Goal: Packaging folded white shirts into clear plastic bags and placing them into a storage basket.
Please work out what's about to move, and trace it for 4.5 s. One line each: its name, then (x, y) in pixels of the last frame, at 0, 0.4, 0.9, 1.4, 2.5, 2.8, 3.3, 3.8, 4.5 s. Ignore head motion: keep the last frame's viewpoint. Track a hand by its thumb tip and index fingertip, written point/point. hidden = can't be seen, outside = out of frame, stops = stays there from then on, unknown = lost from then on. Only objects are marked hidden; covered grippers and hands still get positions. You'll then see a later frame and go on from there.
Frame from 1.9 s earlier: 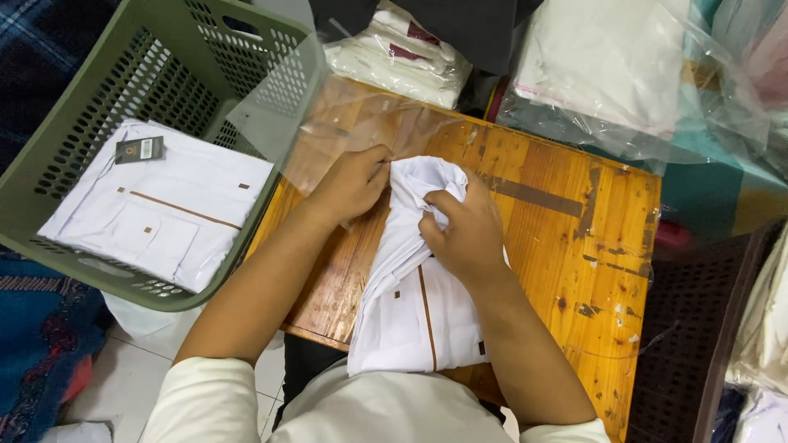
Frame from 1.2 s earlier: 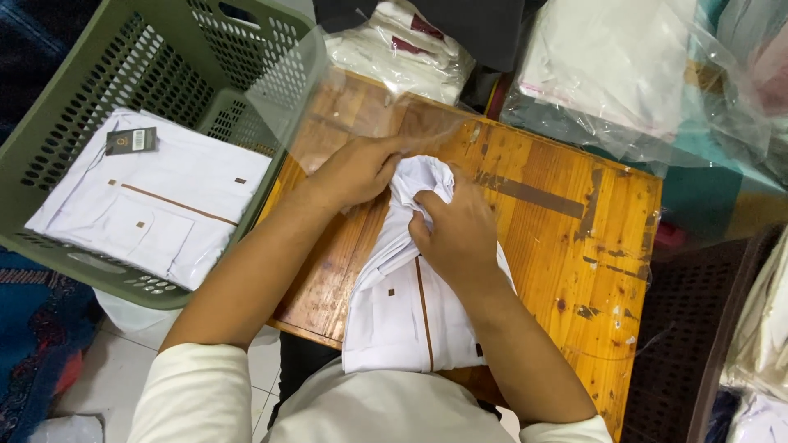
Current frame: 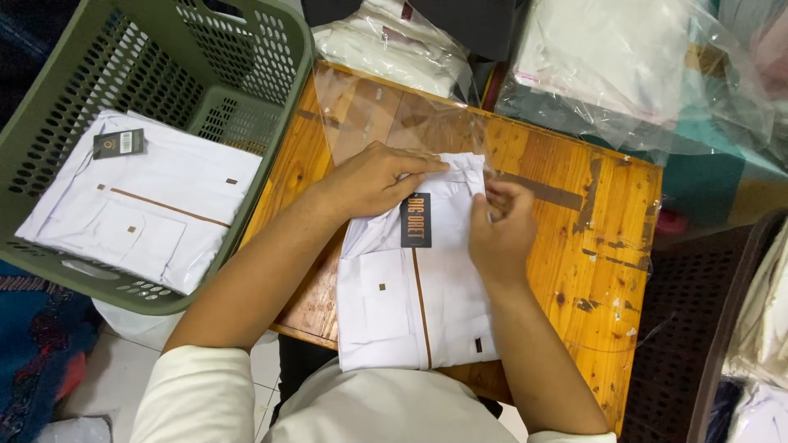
clear plastic bag: (396, 105) (400, 100) (407, 98) (415, 100) (414, 97) (415, 98) (426, 108) (433, 112) (439, 123)
left hand: (419, 173)/(446, 170) (428, 176)/(430, 156) (349, 210)/(346, 201) (367, 203)/(325, 167) (369, 195)/(353, 175) (367, 194)/(341, 176) (350, 209)/(354, 193) (365, 182)/(368, 187) (385, 216)/(376, 181)
right hand: (479, 197)/(494, 187) (483, 183)/(487, 166) (478, 182)/(484, 170) (482, 179)/(490, 174) (455, 175)/(449, 157) (464, 189)/(453, 169) (519, 212)/(507, 201) (506, 214)/(535, 206) (490, 217)/(524, 185)

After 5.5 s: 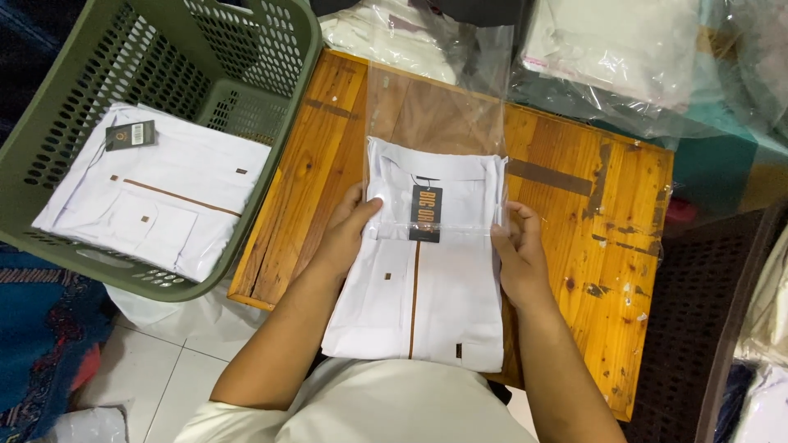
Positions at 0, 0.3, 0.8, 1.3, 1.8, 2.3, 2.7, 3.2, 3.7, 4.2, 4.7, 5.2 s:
clear plastic bag: (437, 123) (434, 128) (431, 128) (449, 128) (460, 135) (442, 143) (443, 148) (440, 149) (442, 151) (436, 166) (443, 169) (448, 179)
left hand: (379, 198)/(382, 183) (370, 200)/(376, 190) (352, 203)/(372, 194) (357, 200)/(381, 190) (369, 216)/(384, 209) (367, 226)/(370, 207) (368, 278)/(378, 217) (382, 261)/(370, 230) (381, 287)/(369, 231) (349, 233)/(360, 227) (380, 265)/(385, 229) (377, 279)/(387, 251)
right hand: (499, 225)/(507, 205) (485, 242)/(509, 203) (524, 199)/(521, 185) (473, 207)/(505, 183) (476, 229)/(512, 208) (468, 226)/(502, 199) (469, 233)/(507, 201) (470, 237)/(505, 203) (466, 246)/(505, 206) (466, 265)/(496, 220) (489, 262)/(496, 238) (485, 290)/(499, 258)

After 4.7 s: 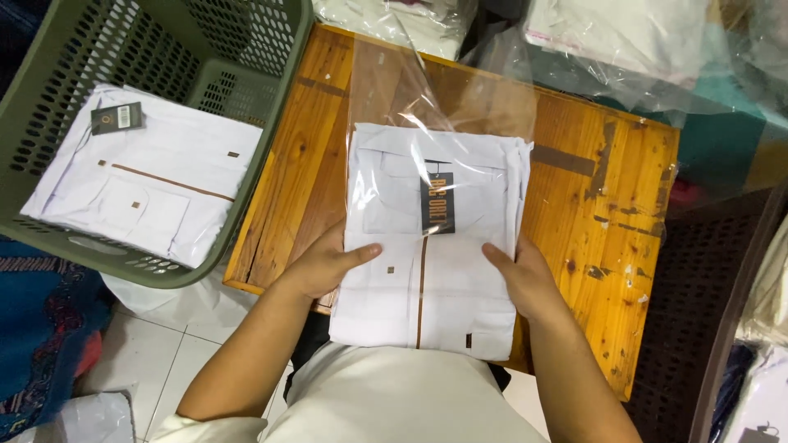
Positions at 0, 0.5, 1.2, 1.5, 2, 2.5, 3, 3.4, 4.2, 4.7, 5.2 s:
folded white shirt with brown stripe and black tag: (432, 239) (436, 242) (428, 176) (426, 169) (427, 168) (424, 172) (422, 166) (422, 162) (422, 155) (419, 150) (416, 144)
clear plastic bag: (441, 148) (446, 159) (435, 117) (431, 106) (431, 111) (427, 116) (423, 118) (421, 123) stops
left hand: (377, 248)/(382, 212) (374, 262)/(384, 234) (339, 147)/(376, 148) (343, 165)/(386, 162) (336, 175)/(389, 156) (360, 252)/(386, 204) (387, 257)/(376, 216) (409, 259)/(395, 219) (412, 239)/(392, 205) (402, 228)/(374, 194) (395, 205)/(376, 188)
right hand: (488, 243)/(496, 219) (485, 272)/(499, 240) (546, 206)/(495, 170) (536, 200)/(489, 195) (476, 223)/(494, 217) (479, 207)/(490, 194) (507, 213)/(496, 188) (459, 240)/(478, 224) (455, 234)/(471, 224) (456, 229)/(461, 212) (448, 200)/(456, 185)

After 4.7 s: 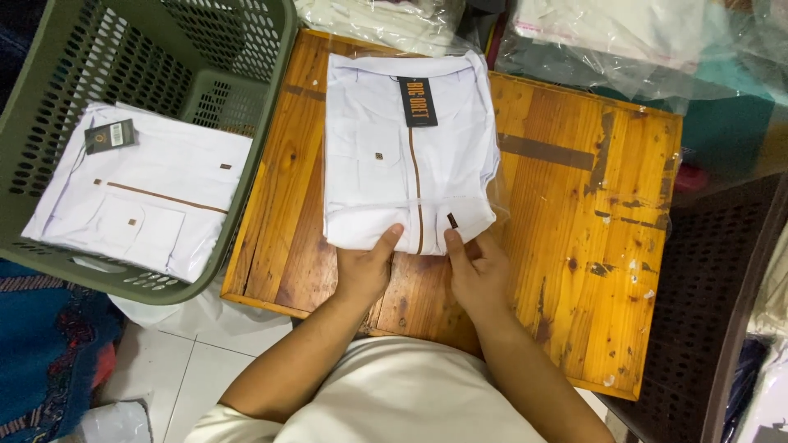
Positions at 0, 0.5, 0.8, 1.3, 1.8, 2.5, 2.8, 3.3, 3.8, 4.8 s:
folded white shirt with brown stripe and black tag: (411, 154) (408, 148) (410, 146) (422, 148) (412, 141) (415, 139) (417, 137) (412, 144) stops
clear plastic bag: (410, 129) (407, 129) (409, 131) (422, 147) (412, 146) (416, 146) (418, 146) (413, 152) stops
left hand: (398, 233)/(369, 199) (390, 210)/(370, 194) (397, 205)/(376, 187) (404, 198)/(383, 194) (406, 220)/(386, 198) (410, 214)/(394, 208) (409, 209)/(396, 208) (319, 260)/(327, 261) (454, 210)/(466, 173) (402, 152)/(377, 103)
right hand: (452, 233)/(458, 215) (441, 204)/(450, 188) (449, 202)/(453, 196) (465, 199)/(480, 195) (447, 217)/(473, 190) (485, 220)/(510, 244) (481, 197)/(492, 205) (492, 260)/(512, 217) (474, 186)/(502, 159) (443, 170)/(473, 125)

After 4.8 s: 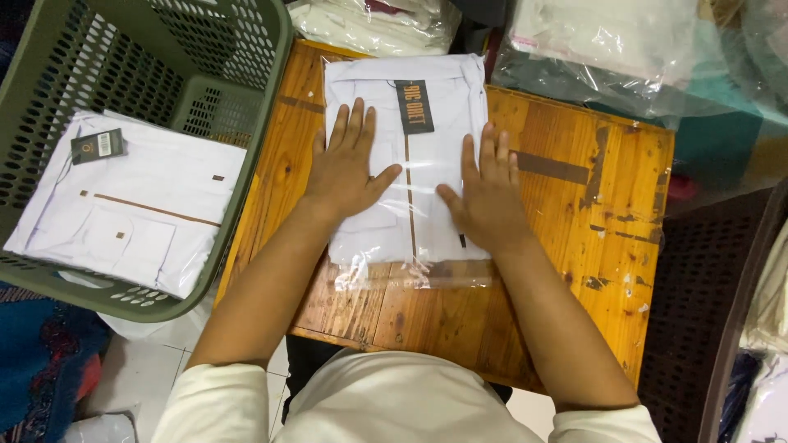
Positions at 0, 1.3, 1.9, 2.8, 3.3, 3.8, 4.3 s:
left hand: (398, 166)/(373, 116) (391, 146)/(383, 108) (404, 283)/(392, 224) (398, 262)/(389, 207) (396, 256)/(385, 208) (407, 251)/(387, 185) (407, 258)/(389, 193)
right hand: (439, 184)/(470, 139) (402, 216)/(419, 163) (412, 271)/(417, 221) (417, 262)/(428, 207) (415, 257)/(427, 207) (398, 248)/(414, 193) (396, 259)/(409, 200)

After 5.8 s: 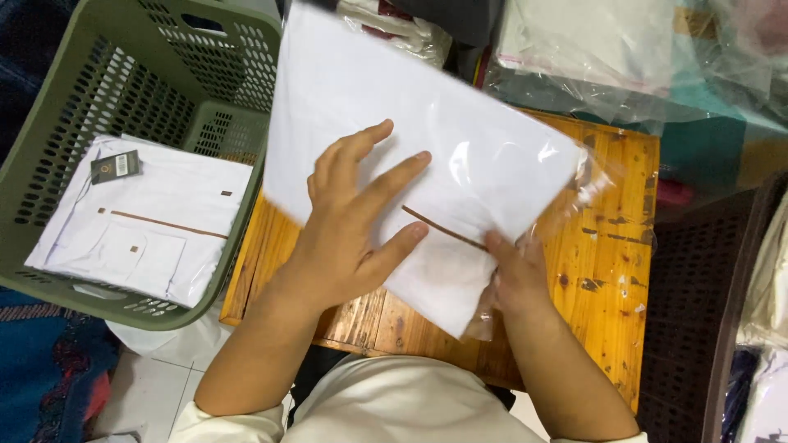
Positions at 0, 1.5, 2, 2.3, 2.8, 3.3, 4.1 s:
folded white shirt with brown stripe and black tag: (412, 166) (404, 204) (400, 206) (395, 218) (394, 231) stops
clear plastic bag: (425, 172) (413, 207) (409, 208) (404, 219) (404, 231) (400, 235) (397, 233)
left hand: (423, 224)/(426, 161) (447, 263)/(434, 198) (464, 270)/(462, 207) (464, 277)/(468, 213) (472, 243)/(496, 218) (488, 187)/(503, 175) (494, 152)/(498, 157)
right hand: (489, 230)/(500, 203) (477, 230)/(501, 221) (496, 227)/(501, 227) (494, 228)/(498, 226) (526, 221)/(529, 214) (515, 229)/(514, 225) (500, 163)/(508, 153)

